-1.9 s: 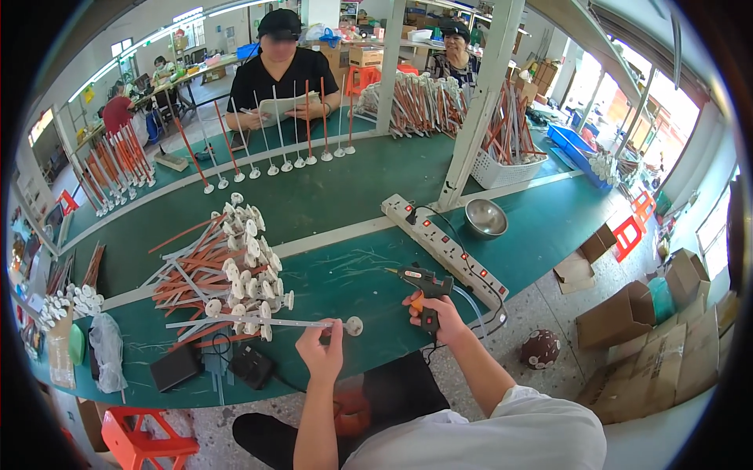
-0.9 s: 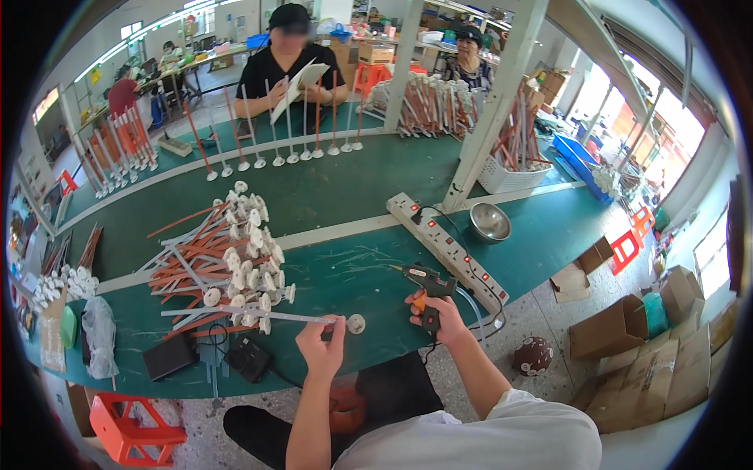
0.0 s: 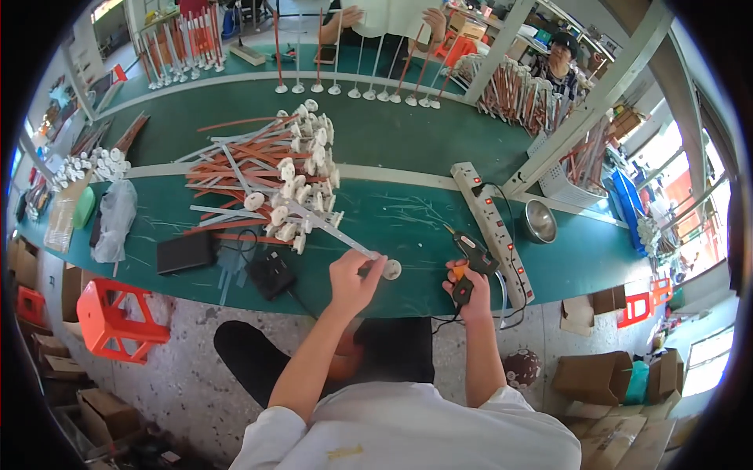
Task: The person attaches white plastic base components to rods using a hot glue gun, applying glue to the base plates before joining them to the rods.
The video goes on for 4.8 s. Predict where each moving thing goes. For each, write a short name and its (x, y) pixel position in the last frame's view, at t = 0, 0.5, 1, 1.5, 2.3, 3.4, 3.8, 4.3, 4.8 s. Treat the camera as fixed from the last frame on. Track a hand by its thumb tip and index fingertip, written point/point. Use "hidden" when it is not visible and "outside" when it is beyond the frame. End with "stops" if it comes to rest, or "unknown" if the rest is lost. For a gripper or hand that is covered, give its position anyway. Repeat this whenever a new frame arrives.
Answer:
black hot glue gun: (473, 255) (458, 262) (453, 273) (453, 287) (444, 287) (434, 263) stops
grey rod with white round base: (341, 237) (333, 66) (267, 34) (255, 54) (262, 62) stops
left hand: (386, 259)/(381, 256) (358, 124)/(346, 122) (270, 76)/(259, 82) (259, 86)/(253, 91) (261, 83)/(243, 85) (515, 386)/(456, 421) (261, 306)/(300, 253) (382, 270)/(382, 276) (375, 456)/(382, 453)
right hand: (469, 268)/(464, 263) (447, 283)/(446, 271) (439, 299)/(444, 278) (476, 305)/(472, 290) (434, 321)/(444, 289) (424, 285)/(432, 276) stops

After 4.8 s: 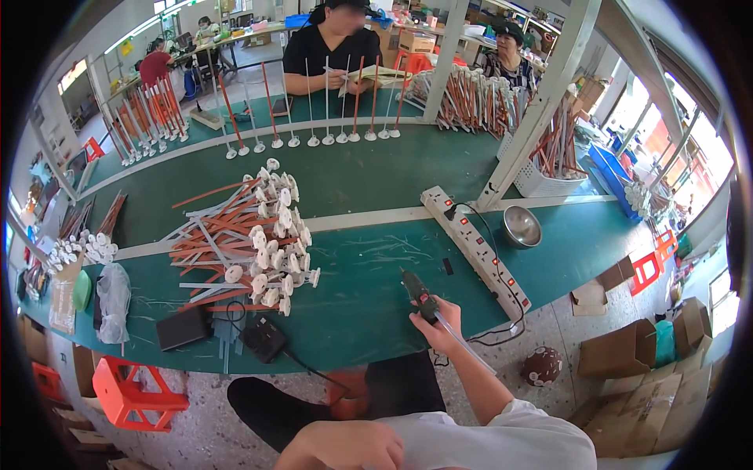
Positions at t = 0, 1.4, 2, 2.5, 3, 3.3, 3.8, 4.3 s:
left hand: outside (330, 355)/(355, 337) (292, 450)/(321, 459) outside (286, 443)/(429, 411) (341, 310)/(366, 311) (386, 320)/(384, 325) (396, 323)/(391, 324)

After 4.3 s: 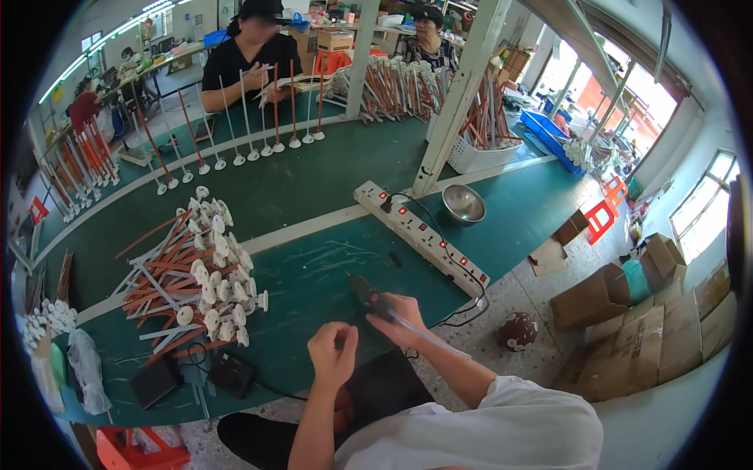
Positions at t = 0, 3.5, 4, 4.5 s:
right hand: (372, 318)/(379, 304) (364, 317)/(365, 297) (366, 318)/(369, 303) (371, 320)/(374, 304)

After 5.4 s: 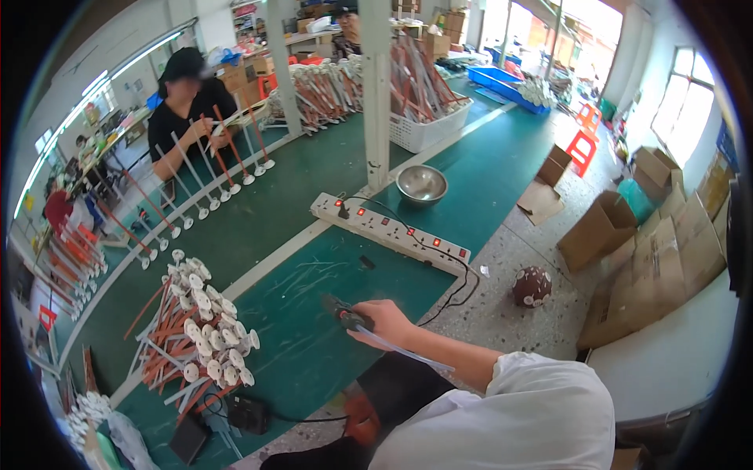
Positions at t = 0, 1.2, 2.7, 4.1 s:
left hand: outside (358, 346)/(351, 352) outside outside

